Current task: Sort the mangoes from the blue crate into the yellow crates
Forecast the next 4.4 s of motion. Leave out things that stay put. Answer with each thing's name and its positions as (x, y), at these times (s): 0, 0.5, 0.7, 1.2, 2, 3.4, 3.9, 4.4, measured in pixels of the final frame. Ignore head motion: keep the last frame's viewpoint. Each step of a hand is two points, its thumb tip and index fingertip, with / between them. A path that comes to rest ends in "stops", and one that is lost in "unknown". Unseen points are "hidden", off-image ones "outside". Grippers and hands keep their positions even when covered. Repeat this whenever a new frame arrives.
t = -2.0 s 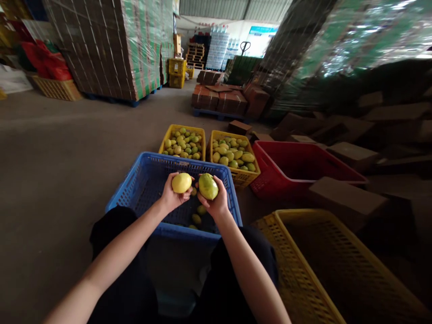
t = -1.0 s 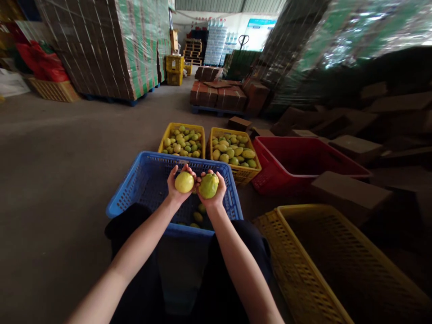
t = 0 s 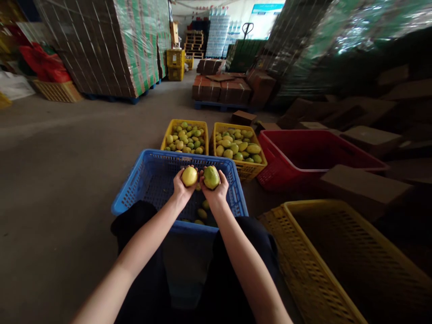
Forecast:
small pale yellow mango: (190, 176) (185, 177) (186, 175) (187, 173) (187, 175) (189, 186) (190, 159) hidden
yellowish-green mango: (211, 177) (211, 180) (211, 176) (209, 176) (207, 176) (216, 185) (213, 185) (205, 191)
left hand: (185, 169)/(188, 166) (182, 164)/(184, 165) (181, 167)/(184, 162) (182, 168)/(186, 161) (183, 169)/(185, 162) (188, 181)/(192, 179) (190, 141)/(189, 146) (184, 212)/(183, 215)
right hand: (218, 171)/(213, 167) (217, 166)/(211, 167) (218, 167)/(212, 161) (215, 167)/(212, 163) (213, 167)/(211, 162) (221, 177)/(217, 176) (217, 178)/(215, 177) (208, 183)/(205, 184)

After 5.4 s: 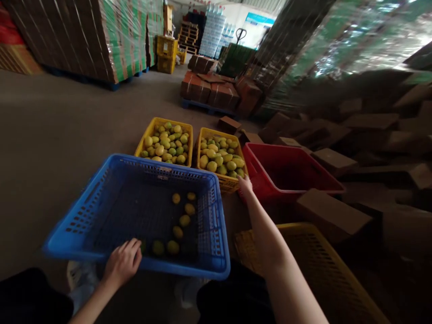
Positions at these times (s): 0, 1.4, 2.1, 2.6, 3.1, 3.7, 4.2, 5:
large round yellow-green mango: (184, 221) (168, 202) (236, 215) (250, 212) (205, 217) (189, 226) (154, 230) (171, 234)
small oval yellow mango: (178, 232) (178, 232) (178, 232) (167, 224) (155, 215) (131, 200) (138, 191) (146, 197)
left hand: (138, 249)/(143, 246) (138, 248)/(140, 246) (173, 234)/(172, 229) unknown
right hand: (237, 175)/(238, 173) (174, 213)/(170, 199) (241, 195)/(235, 198) (246, 195)/(240, 197) (205, 196)/(202, 200) (189, 207)/(189, 207) (158, 209)/(165, 195) (181, 208)/(170, 203)

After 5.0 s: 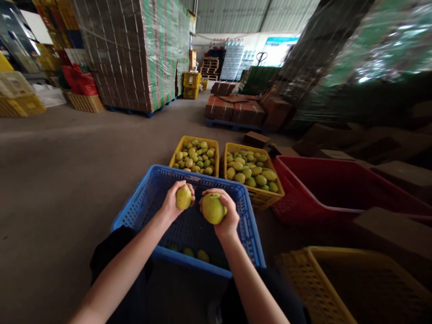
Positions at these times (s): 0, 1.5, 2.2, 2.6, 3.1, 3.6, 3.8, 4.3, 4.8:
large round yellow-green mango: (213, 208) (209, 209) (207, 209) (206, 209) (204, 212) (210, 214) stops
small oval yellow mango: (183, 197) (163, 197) (172, 196) (180, 198) (173, 201) (185, 201) (189, 201) (192, 202) (177, 198)
left hand: (184, 181)/(188, 188) (167, 190)/(171, 190) (176, 189)/(180, 190) (185, 189)/(190, 189) (177, 193)/(181, 190) (189, 190)/(193, 191) (194, 190)/(196, 190) (198, 189)/(197, 192) (180, 186)/(180, 188)

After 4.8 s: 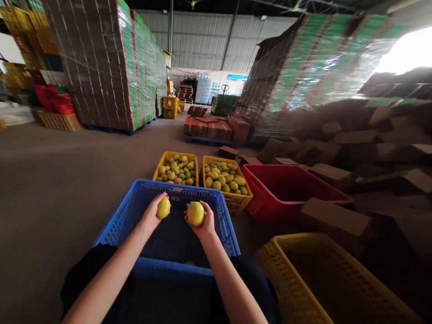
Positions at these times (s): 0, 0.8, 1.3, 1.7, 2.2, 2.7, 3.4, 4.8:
large round yellow-green mango: (195, 213) (198, 214) (198, 210) (193, 214) (195, 201) (195, 200) (198, 193) (219, 206)
small oval yellow mango: (163, 208) (169, 204) (168, 200) (173, 205) (172, 196) (173, 197) (180, 192) hidden
left hand: (166, 193)/(166, 195) (168, 193)/(170, 193) (164, 184)/(173, 190) (175, 188)/(180, 200) (168, 192)/(177, 189) (168, 190)/(176, 191) (178, 201)/(171, 184) (177, 167)/(177, 173)
right hand: (199, 202)/(193, 202) (203, 205)/(196, 206) (205, 196)/(195, 200) (200, 197)/(189, 204) (203, 200)/(196, 194) (200, 194)/(193, 196) (191, 207)/(205, 189) (224, 197)/(219, 197)

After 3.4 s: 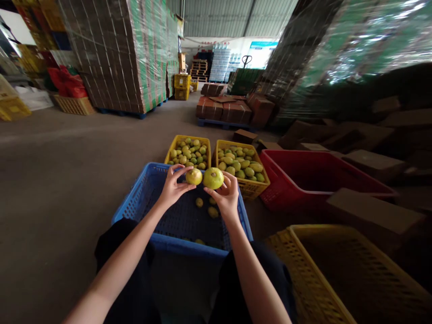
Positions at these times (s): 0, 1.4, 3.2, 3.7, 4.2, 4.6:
large round yellow-green mango: (213, 178) (235, 193) hidden hidden hidden hidden
left hand: (192, 185)/(184, 168) (189, 151)/(189, 157) (171, 229)/(168, 239) (170, 229)/(167, 237) stops
right hand: (205, 192)/(221, 174) (241, 183)/(236, 184) (232, 170)/(231, 172) (215, 202)/(215, 201) (207, 213)/(208, 210) (200, 225)/(200, 222)

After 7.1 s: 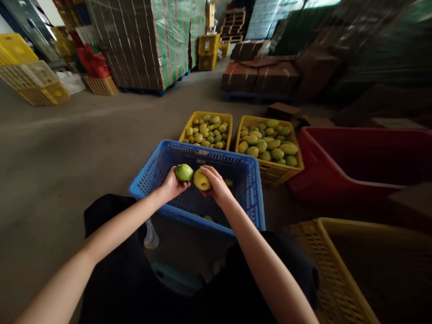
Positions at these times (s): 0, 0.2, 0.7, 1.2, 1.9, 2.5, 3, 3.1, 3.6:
large yellow mango: (202, 180) (199, 184) (215, 169) (213, 175) (210, 178) (209, 172) (217, 161) (216, 161) (211, 167)
small bright green mango: (184, 173) (186, 177) (194, 170) (184, 171) (189, 174) (193, 174) (195, 165) (198, 167) (196, 171)
left hand: (179, 167)/(190, 170) (179, 166)/(189, 176) (179, 159)/(191, 154) (178, 156)/(183, 156) (181, 160)/(188, 161) (182, 160)/(193, 168) (196, 167)/(186, 153) (198, 171)/(188, 155) (184, 169)/(185, 156)
right hand: (201, 169)/(200, 169) (199, 179)/(197, 179) (224, 158)/(210, 163) (219, 163)/(212, 164) (214, 166)/(207, 170) (214, 162)/(206, 168) (206, 168)/(222, 157) (205, 170)/(224, 156) (209, 180)/(217, 160)

